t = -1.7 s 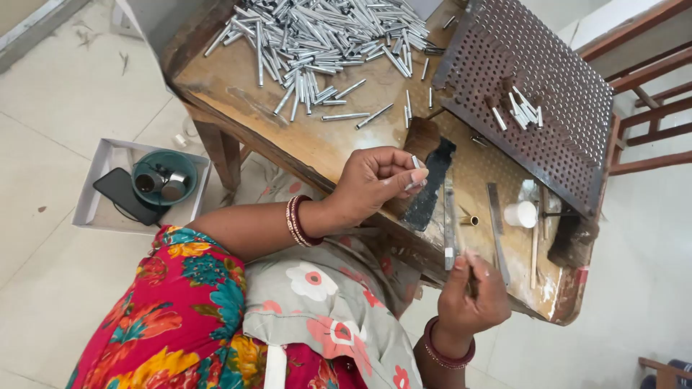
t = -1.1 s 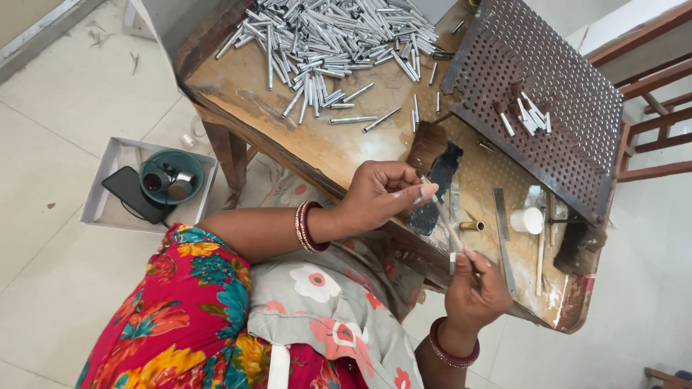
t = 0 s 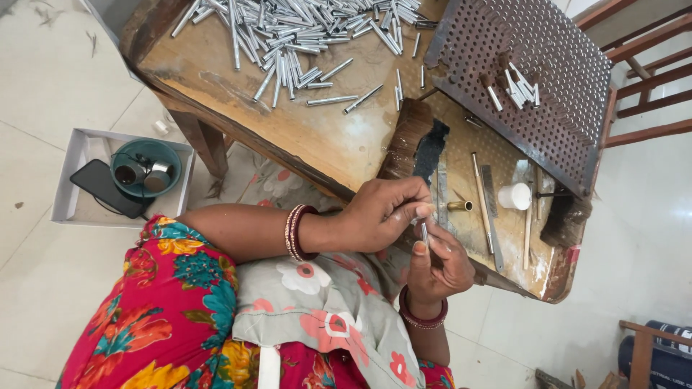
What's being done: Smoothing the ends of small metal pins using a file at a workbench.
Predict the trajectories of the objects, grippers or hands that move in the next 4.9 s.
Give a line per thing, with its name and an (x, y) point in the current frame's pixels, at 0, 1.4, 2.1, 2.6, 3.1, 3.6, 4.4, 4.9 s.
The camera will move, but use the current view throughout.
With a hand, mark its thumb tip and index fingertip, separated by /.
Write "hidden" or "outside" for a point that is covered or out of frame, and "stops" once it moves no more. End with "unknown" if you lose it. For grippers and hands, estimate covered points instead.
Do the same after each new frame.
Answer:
small silver metal tube: (424, 232) (445, 267) (491, 203) hidden hidden hidden hidden hidden
tuft of brown bristles: hidden hidden hidden hidden hidden hidden (438, 212) (474, 199)
left hand: (426, 207)/(422, 209) (398, 283)/(400, 278) (415, 234)/(416, 222) (386, 195)/(414, 135) (387, 156)/(375, 114) (386, 189)/(383, 183) (431, 208)/(428, 205) (457, 199)/(469, 144)
right hand: (420, 242)/(428, 238) (450, 275)/(453, 268) (497, 210)/(499, 208) (430, 188)/(439, 184) (395, 192)/(403, 188) (398, 182)/(405, 185) (432, 215)/(445, 208) (487, 201)/(484, 203)

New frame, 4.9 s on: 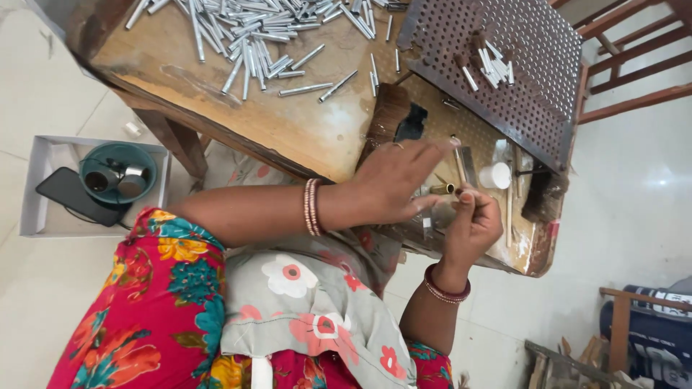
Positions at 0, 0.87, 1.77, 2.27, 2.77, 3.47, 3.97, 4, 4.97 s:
small brass cup: (442, 189) (442, 189) (460, 193) (456, 192) (447, 196) stops
tuft of brown bristles: (460, 192) hidden hidden (461, 193) (468, 206) hidden hidden hidden (437, 219)
left hand: (442, 196)/(452, 139) (445, 188)/(473, 140) (392, 142)/(384, 132) (392, 140)/(385, 131) (437, 198)/(441, 169) (441, 211)/(433, 212) (305, 47)/(308, 39) (299, 43)/(301, 36) (405, 214)/(417, 202)
right hand: (473, 194)/(470, 196) (440, 203)/(489, 180) (437, 191)/(452, 193) (460, 187)/(469, 183) (487, 212)/(477, 212) (443, 220)/(448, 213) (469, 220)/(469, 216) (470, 219)/(469, 215) (451, 225)/(443, 218)

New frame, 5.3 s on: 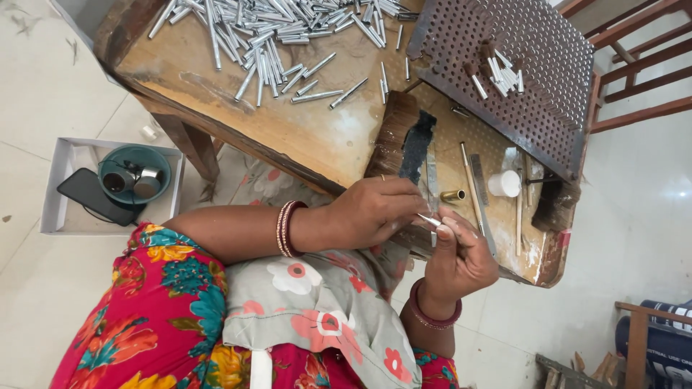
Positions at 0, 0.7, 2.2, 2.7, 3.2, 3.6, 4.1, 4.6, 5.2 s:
thin wooden stick with metal tip: (471, 187) (471, 187) (483, 196) (416, 205) (473, 193) stops
small silver metal tube: (428, 219) (422, 216) (402, 159) (401, 158) (423, 203) (423, 225) (418, 227) (420, 228) (454, 253)
tuft of brown bristles: (441, 226) (441, 222) hidden hidden (422, 194) (422, 200) (423, 206) (425, 213) (456, 238)
left hand: (413, 221)/(424, 209) (411, 221)/(418, 209) (402, 168)/(399, 169) (401, 169)/(399, 169) (420, 213)/(411, 207) (420, 216)/(421, 212) (414, 210)/(420, 210) (416, 221)/(414, 221) (412, 267)/(412, 250)
right hand: (445, 227)/(451, 222) (429, 266)/(459, 210) (486, 219)/(487, 222) (435, 233)/(444, 232) (426, 237)/(442, 218) (424, 235)/(429, 224) (413, 234)/(421, 227) (416, 232)/(424, 226) (451, 260)/(459, 257)

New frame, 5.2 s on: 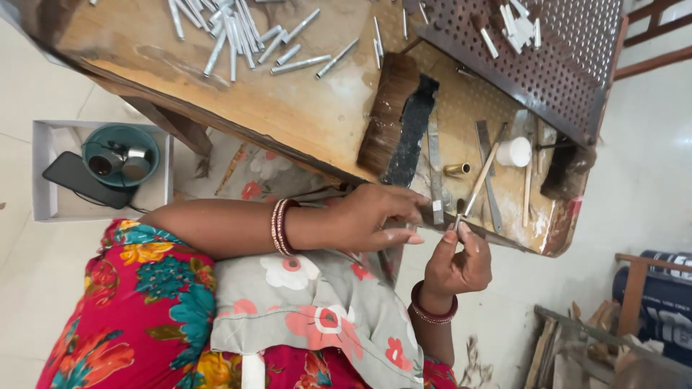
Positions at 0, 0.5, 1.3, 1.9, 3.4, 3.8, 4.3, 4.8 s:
small brass cup: (456, 170) (456, 170) (456, 170) (456, 170) (456, 170) (463, 165) (471, 161) (477, 157)
small silver metal tube: (457, 223) (438, 237) hidden hidden hidden hidden hidden hidden
tuft of brown bristles: (461, 206) (437, 223) hidden hidden hidden hidden hidden hidden
tuft of brown bristles: hidden hidden hidden hidden (466, 179) (469, 172) (474, 163) (477, 156)
left hand: (412, 241)/(413, 222) (391, 253)/(394, 247) (372, 167)/(393, 87) (365, 123)/(352, 70) (418, 156)/(413, 154) (474, 169)/(519, 117) (467, 167)/(531, 113) (421, 117)/(411, 107)
right hand: (455, 230)/(464, 227) (442, 245)/(444, 238) (515, 94)/(513, 88) (381, 161)/(388, 153) (471, 188)/(468, 179) (493, 162)/(490, 163) (448, 182)/(497, 153) (458, 155)/(475, 153)

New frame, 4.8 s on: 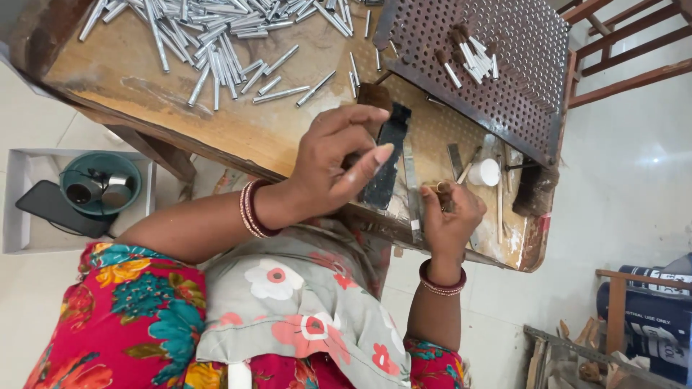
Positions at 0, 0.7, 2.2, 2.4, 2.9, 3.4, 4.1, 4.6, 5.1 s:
tuft of brown bristles: (444, 188) (447, 189) hidden (445, 219) hidden hidden (420, 210) (417, 212) (414, 214)
left hand: (384, 158)/(374, 150) (360, 136)/(350, 123) (430, 217)/(424, 214) (413, 200)/(407, 198) (406, 211)/(401, 209) (285, 46)/(288, 36) (383, 209)/(402, 198) (385, 212)/(397, 199) (381, 208)/(392, 201)
right hand: (427, 188)/(442, 186) (423, 189)/(440, 193) (444, 231)/(442, 215) (455, 229)/(458, 223) (410, 223)/(418, 204) (447, 218)/(450, 209) (435, 221)/(430, 210) (421, 219)/(422, 213) (412, 235)/(431, 210)

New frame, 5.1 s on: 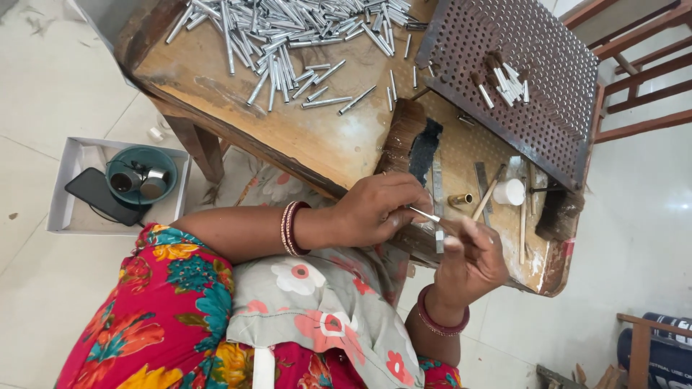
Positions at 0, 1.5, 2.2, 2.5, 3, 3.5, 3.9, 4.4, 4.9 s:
thin wooden stick with metal tip: (487, 197) (448, 213) (424, 208) (424, 208) (468, 181) stops
small silver metal tube: (425, 214) (403, 150) (401, 156) (405, 166) (425, 207) (424, 225) (419, 227) (440, 245) (457, 258)
tuft of brown bristles: (444, 223) hidden hidden (399, 153) (422, 196) hidden hidden hidden (458, 243)
left hand: (413, 215)/(425, 208) (402, 158)/(400, 157) (400, 161)/(398, 161) (406, 176)/(403, 176) (425, 213)/(413, 208) (422, 209)/(425, 207) (417, 203)/(413, 212) (430, 234)/(416, 230) (406, 285)/(402, 268)
right hand: (441, 243)/(461, 221) (455, 244)/(464, 239) (437, 238)/(447, 232) (436, 236)/(445, 232) (434, 234)/(449, 215) (423, 240)/(429, 230) (420, 241)/(425, 234) (412, 252)/(421, 253) (456, 264)/(461, 260)

